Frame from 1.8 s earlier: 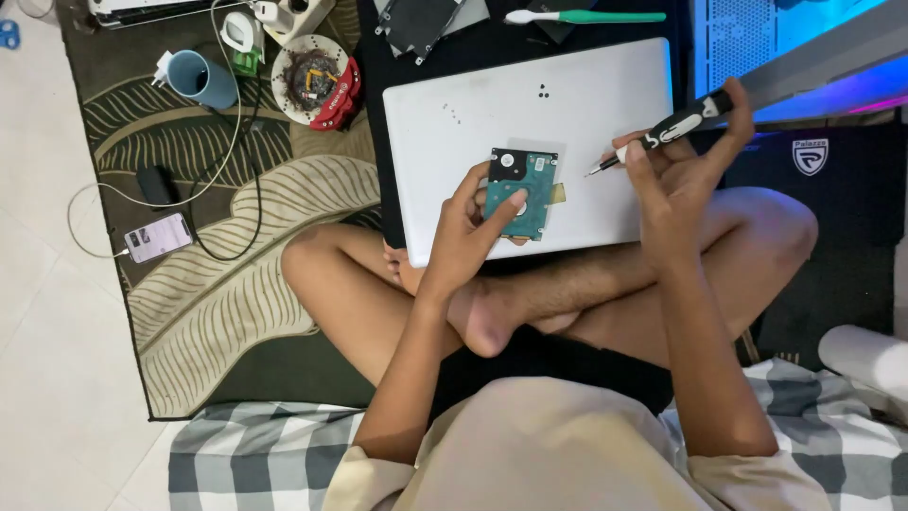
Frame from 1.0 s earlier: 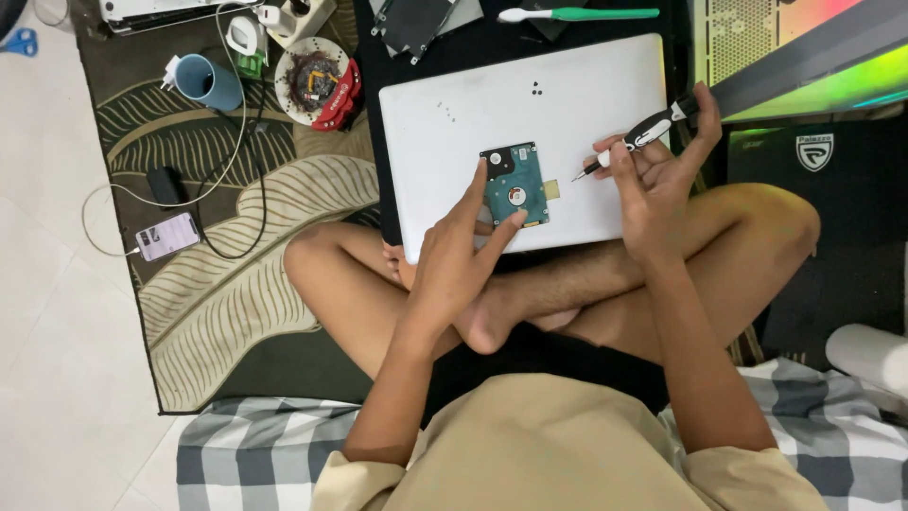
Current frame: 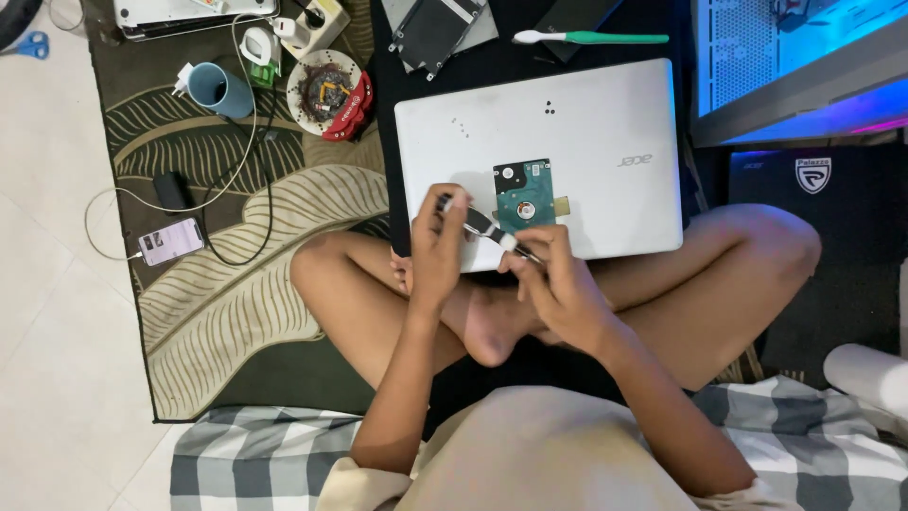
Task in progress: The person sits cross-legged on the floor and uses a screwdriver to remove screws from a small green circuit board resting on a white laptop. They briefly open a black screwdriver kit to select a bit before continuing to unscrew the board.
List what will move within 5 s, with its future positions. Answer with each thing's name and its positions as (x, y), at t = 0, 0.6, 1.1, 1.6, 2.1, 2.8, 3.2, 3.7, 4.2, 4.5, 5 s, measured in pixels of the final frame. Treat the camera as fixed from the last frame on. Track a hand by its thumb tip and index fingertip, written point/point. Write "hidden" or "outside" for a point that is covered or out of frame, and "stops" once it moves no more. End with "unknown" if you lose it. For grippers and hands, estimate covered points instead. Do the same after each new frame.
black and white screwdriver: (482, 226) (521, 218) (585, 128) (577, 137) (563, 152) (495, 210) (485, 212) (473, 209) stops
black screwdriver kit case: (579, 21) (579, 21) (579, 21) (579, 21) (579, 21) (579, 21) (579, 21) (579, 21) outside stops
left hand: (459, 198)/(471, 201) (501, 232)/(482, 176) (531, 216)/(497, 160) (532, 221)/(496, 162) (532, 221)/(496, 163) (499, 212)/(495, 200) (477, 206)/(478, 200) (453, 202)/(460, 194) (464, 197)/(452, 222) stops
right hand: (517, 263)/(519, 242) (523, 248)/(521, 231) (564, 155)/(625, 99) (559, 161)/(610, 111) (555, 171)/(582, 135) (503, 254)/(519, 211) (511, 252)/(531, 254) (612, 191)/(595, 192) (585, 17)/outside (579, 20)/outside outside

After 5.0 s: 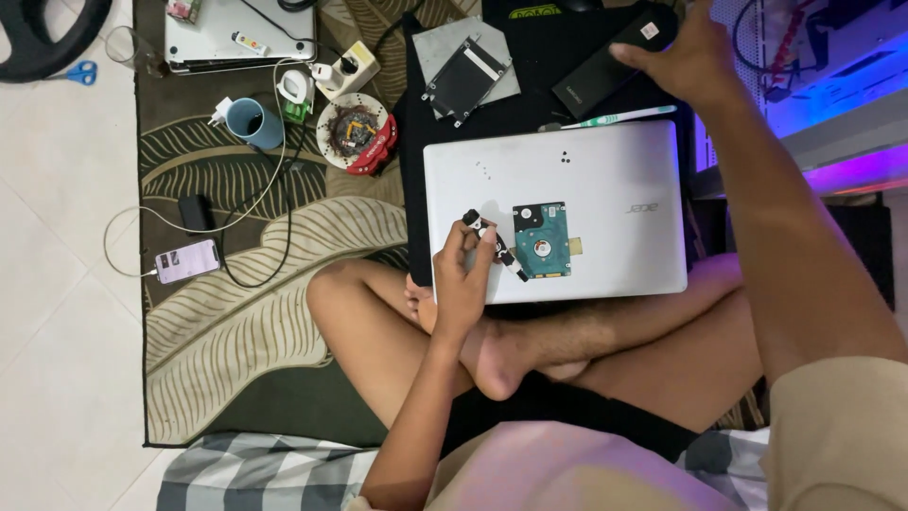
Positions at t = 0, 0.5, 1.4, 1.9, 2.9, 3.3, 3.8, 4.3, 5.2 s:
black and white screwdriver: (494, 243) (487, 246) (487, 260) (526, 391) (521, 375) (521, 373) (521, 369) (492, 366) (484, 358)
black screwdriver kit case: (614, 61) (616, 61) (655, 377) (566, 440) (588, 379) (590, 378) (586, 372) (546, 366) (534, 354)
left hand: (490, 231)/(474, 256) (484, 230)/(472, 254) (487, 259)/(503, 264) (548, 412)/(549, 355) (543, 384)/(550, 350) (545, 383)/(562, 347) (543, 379)/(556, 350) (512, 371)/(532, 340) (503, 366)/(521, 340)
right hand: (617, 53)/outside (626, 45)/(678, 9) (672, 347)/(675, 299) (608, 366)/(600, 376) (697, 315)/(715, 304) (675, 315)/(662, 292) (624, 293)/(610, 291) (591, 111)/(583, 110) (607, 290)/(589, 285)

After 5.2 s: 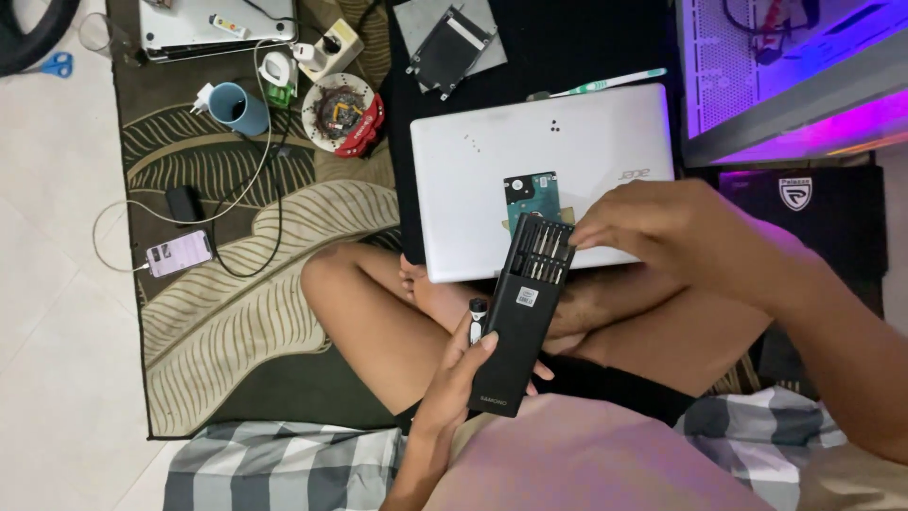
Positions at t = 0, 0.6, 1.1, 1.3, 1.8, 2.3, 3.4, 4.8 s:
black and white screwdriver: (477, 326) (489, 330) (495, 331) (497, 331) (501, 331) (500, 332) (510, 334) (492, 334)
black screwdriver kit case: (524, 314) (537, 319) (545, 317) (548, 317) (551, 318) (553, 318) (570, 318) (541, 325)
small metal screwdriver bit: hidden hidden hidden hidden hidden (651, 252) (620, 282) (553, 166)
left hand: (495, 333)/(514, 308) (511, 338)/(526, 308) (521, 340)/(532, 307) (524, 343)/(528, 306) (530, 342)/(536, 311) (529, 340)/(542, 319) (542, 347)/(540, 318) (528, 350)/(523, 327)
right hand: (596, 248)/(577, 243) (601, 247)/(584, 234) (593, 260)/(595, 239) (582, 264)/(597, 239) (602, 236)/(605, 230) (675, 236)/(638, 259) (660, 286)/(642, 276) (555, 167)/(560, 167)

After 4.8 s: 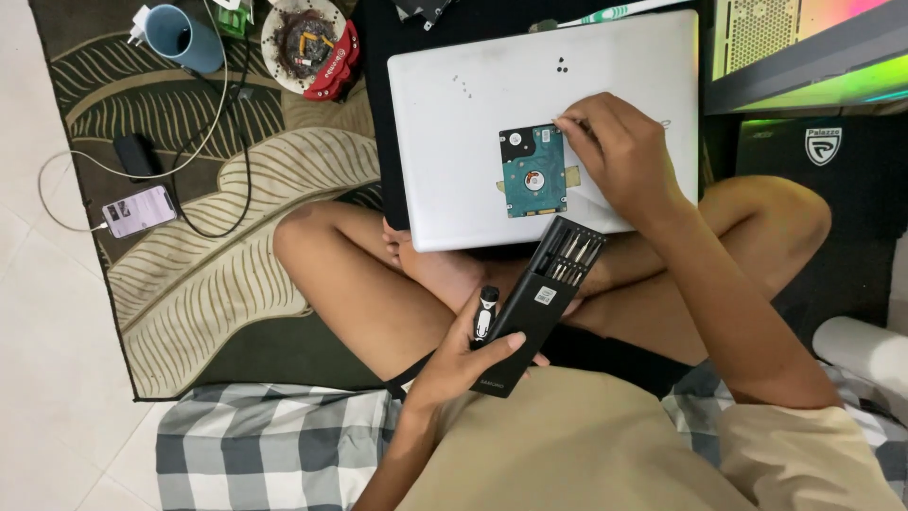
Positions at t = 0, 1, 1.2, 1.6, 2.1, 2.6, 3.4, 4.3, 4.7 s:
black and white screwdriver: (484, 317) (484, 317) (480, 318) (475, 312) (515, 292) outside outside (549, 260) (513, 309)
black screwdriver kit case: (538, 307) (539, 306) (537, 307) (527, 297) (547, 307) (593, 30) outside outside outside
left hand: (524, 335)/(518, 307) (528, 341)/(524, 305) (530, 347)/(529, 303) (518, 331)/(519, 282) (563, 300)/(557, 262) (644, 9)/outside outside (464, 198)/(501, 262) (429, 269)/(475, 319)
right hand: (561, 122)/(567, 123) (550, 128)/(557, 126) (548, 124)/(556, 122) (622, 157)/(596, 168) (639, 224)/(621, 238) (759, 246)/(742, 262) (716, 231)/(719, 228) (621, 281)/(614, 267) (587, 326)/(578, 318)

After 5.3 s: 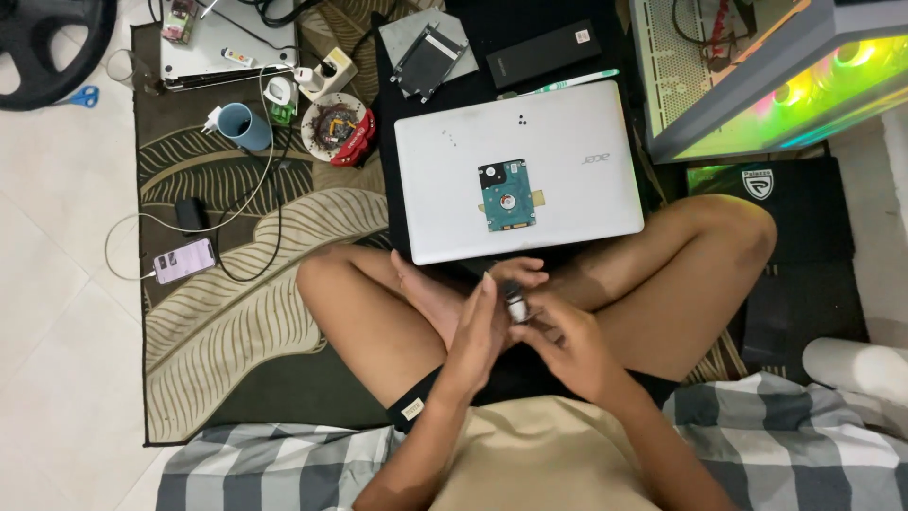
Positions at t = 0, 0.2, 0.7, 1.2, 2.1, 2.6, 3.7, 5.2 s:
black and white screwdriver: (514, 301) (576, 248) (568, 112) (555, 121) (534, 138) (536, 139) (534, 141) (544, 122)
small metal screwdriver bit: hidden (545, 294) (527, 144) (523, 148) hidden hidden hidden hidden
left hand: (484, 274)/(532, 285) (504, 243)/(499, 218) (525, 218)/(496, 148) stops
right hand: (510, 328)/(514, 304) (557, 276)/(627, 197) (549, 131)/(602, 76) (541, 142)/(580, 91) (523, 158)/(542, 121) (526, 155)/(542, 118) (522, 157)/(541, 118) (530, 142)/(563, 93)

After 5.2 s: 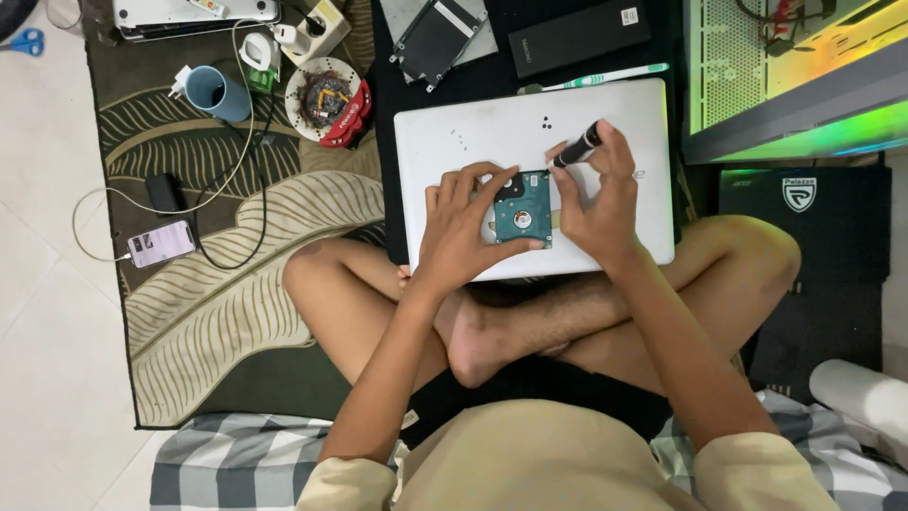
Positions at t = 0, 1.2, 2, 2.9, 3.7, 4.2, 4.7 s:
black and white screwdriver: (577, 148) (606, 137) (642, 112) (651, 113) (596, 133) (584, 139) (580, 140)
small metal screwdriver bit: hidden (550, 171) (576, 158) (579, 152) hidden hidden hidden
left hand: (540, 249)/(518, 170) (541, 248)/(519, 170) (567, 172)/(564, 166) (520, 134)/(515, 127) (536, 220)/(510, 166) stops
right hand: (557, 165)/(606, 119) (576, 153)/(655, 102) (611, 128)/(683, 72) (619, 126)/(716, 75) (561, 155)/(639, 101) (550, 162)/(619, 107) (549, 163)/(613, 110)

